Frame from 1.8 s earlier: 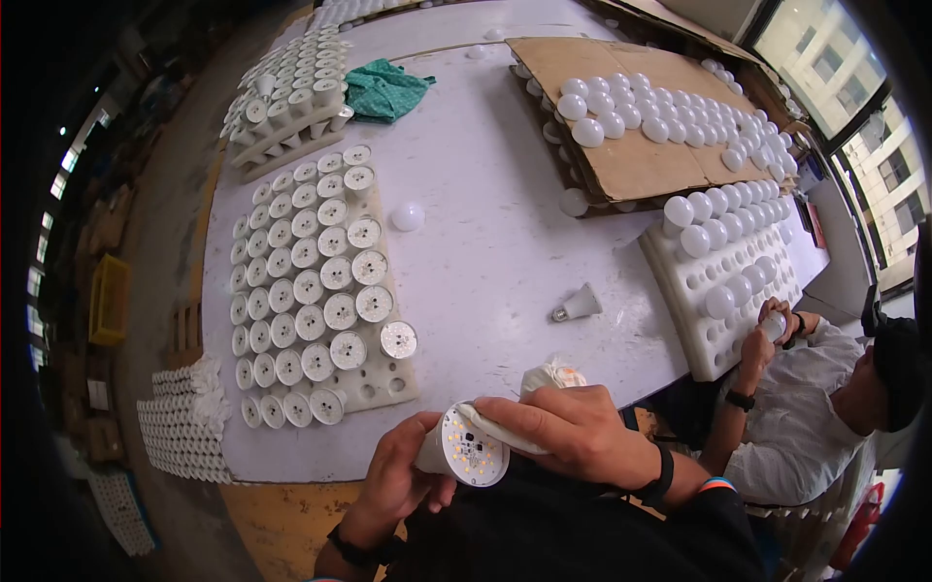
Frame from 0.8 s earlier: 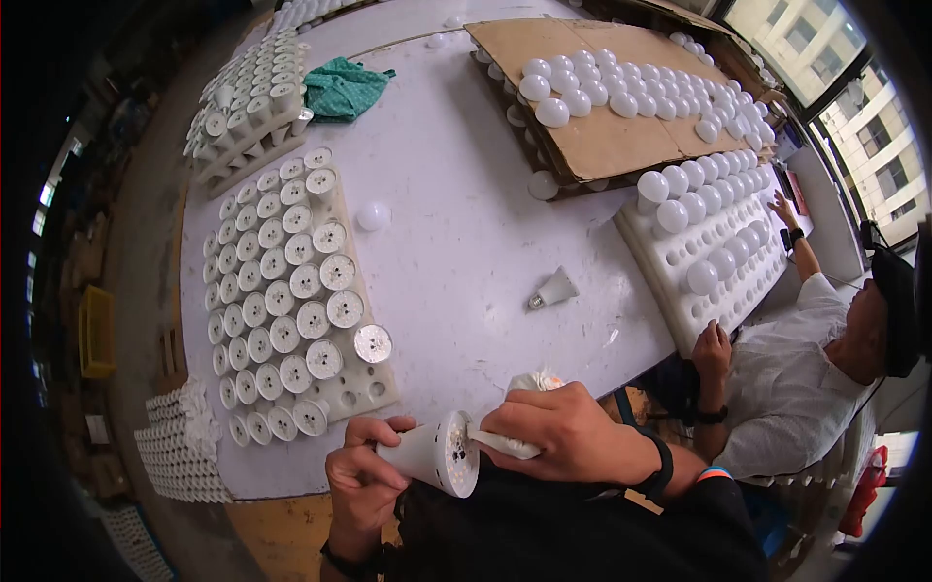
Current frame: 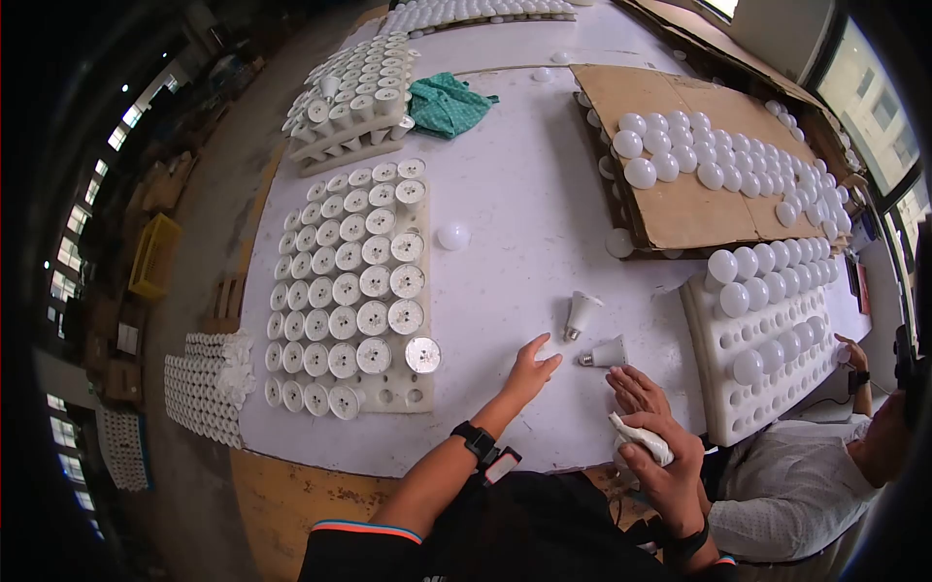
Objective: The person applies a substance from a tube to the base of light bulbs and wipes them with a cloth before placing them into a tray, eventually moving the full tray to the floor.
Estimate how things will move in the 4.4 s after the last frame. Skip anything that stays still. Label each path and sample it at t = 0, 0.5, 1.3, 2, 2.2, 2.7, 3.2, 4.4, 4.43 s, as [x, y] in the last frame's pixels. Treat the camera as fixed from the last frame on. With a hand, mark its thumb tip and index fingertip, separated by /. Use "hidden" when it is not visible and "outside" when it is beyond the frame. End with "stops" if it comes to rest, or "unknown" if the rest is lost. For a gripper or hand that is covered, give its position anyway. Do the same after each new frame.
white squeeze tube of glue: [644, 441] [558, 445] [497, 473] [494, 474] [496, 474] [508, 477] [544, 472] [248, 424] [239, 421]
white LED bulb body: [422, 355] [419, 354] [437, 460] [451, 475] [451, 469] [453, 464] [459, 425] [556, 312] [556, 312]
left hand: [547, 353]/[544, 343] [430, 372]/[408, 348] [404, 431]/[449, 444] [410, 438]/[456, 453] [407, 445]/[445, 440] [407, 480]/[416, 471] [428, 441]/[427, 421] [216, 408]/[219, 408] [212, 401]/[214, 400]
right hand: [619, 447]/[623, 424] [535, 448]/[539, 424] [489, 476]/[474, 436] [505, 478]/[482, 443] [507, 477]/[491, 448] [501, 477]/[509, 462] [515, 482]/[518, 461] [242, 429]/[248, 415] [234, 426]/[239, 413]

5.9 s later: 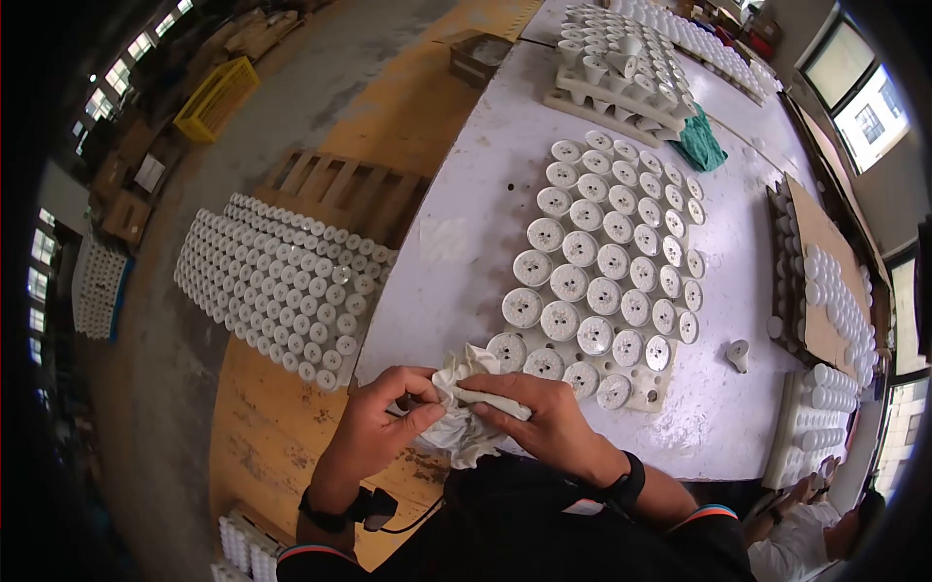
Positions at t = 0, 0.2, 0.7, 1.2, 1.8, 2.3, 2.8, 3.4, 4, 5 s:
white squeeze tube of glue: [495, 403] [490, 413] [569, 421] [724, 440] [787, 450] [806, 438] [806, 449] [800, 451] [798, 449] [812, 454]
white LED bulb body: [613, 391] [613, 391] [613, 391] [613, 391] [613, 392] [786, 412] [820, 438] [830, 442] [848, 435] [782, 423]
crumpled white cloth: [463, 407] [454, 413] [407, 370] [442, 331] [425, 337] stops
left hand: [438, 406]/[425, 397] [440, 406]/[427, 396] [370, 351]/[355, 333] [447, 348]/[448, 325] [601, 405]/[576, 388] [738, 420]/[731, 413] [774, 427]/[762, 431] [773, 427]/[767, 443] [782, 444]/[775, 430] [726, 415]/[718, 411]
right hand: [478, 411]/[472, 382] [476, 422]/[468, 393] [550, 427]/[540, 405] [709, 444]/[711, 422] [780, 453]/[781, 440] [799, 441]/[805, 427] [794, 452]/[815, 429] [790, 454]/[809, 432] [790, 453]/[805, 436] [808, 455]/[810, 444]

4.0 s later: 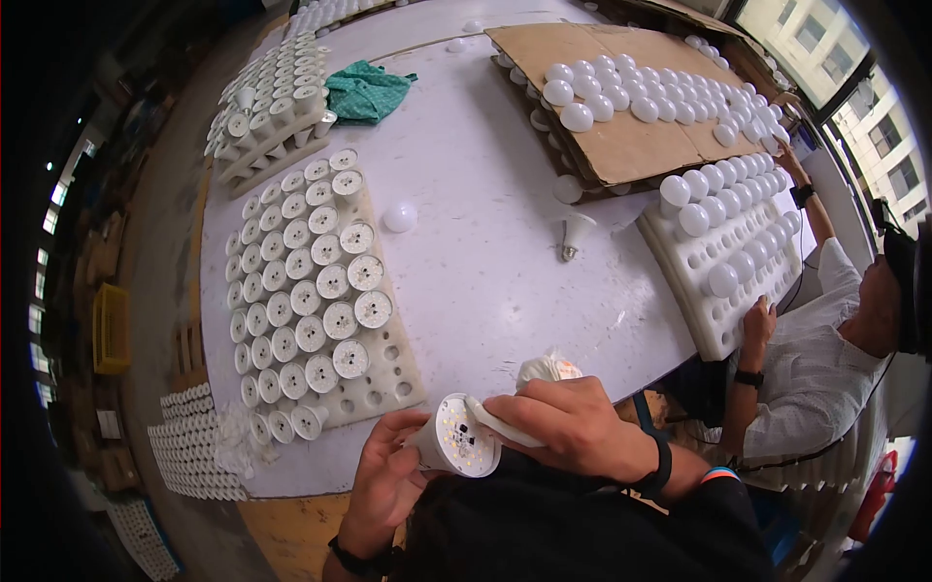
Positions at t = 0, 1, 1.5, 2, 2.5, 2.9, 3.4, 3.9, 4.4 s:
white squeeze tube of glue: [510, 423] [596, 398] [596, 383] [471, 430] [497, 439] [499, 452] [487, 450] [499, 442] [506, 456]
white LED bulb body: [457, 436] [504, 368] [571, 268] stops
white LED bulb body: [306, 422] [306, 422] [306, 422] [306, 419] [398, 441] [450, 458] [453, 467] [449, 453] [438, 462]
left hand: [408, 447]/[423, 415] [472, 374]/[480, 364] [476, 370]/[481, 361] [325, 416]/[310, 414] [357, 436]/[410, 430] [395, 438]/[448, 435] [394, 445]/[446, 440] [412, 480]/[418, 441] [419, 485]/[403, 486]
right hand: [506, 429]/[495, 402] [575, 411]/[569, 387] [572, 396]/[567, 371] [458, 438]/[445, 413] [483, 449]/[462, 418] [493, 455]/[467, 421] [497, 451]/[464, 424] [505, 447]/[496, 431] [484, 464]/[497, 447]

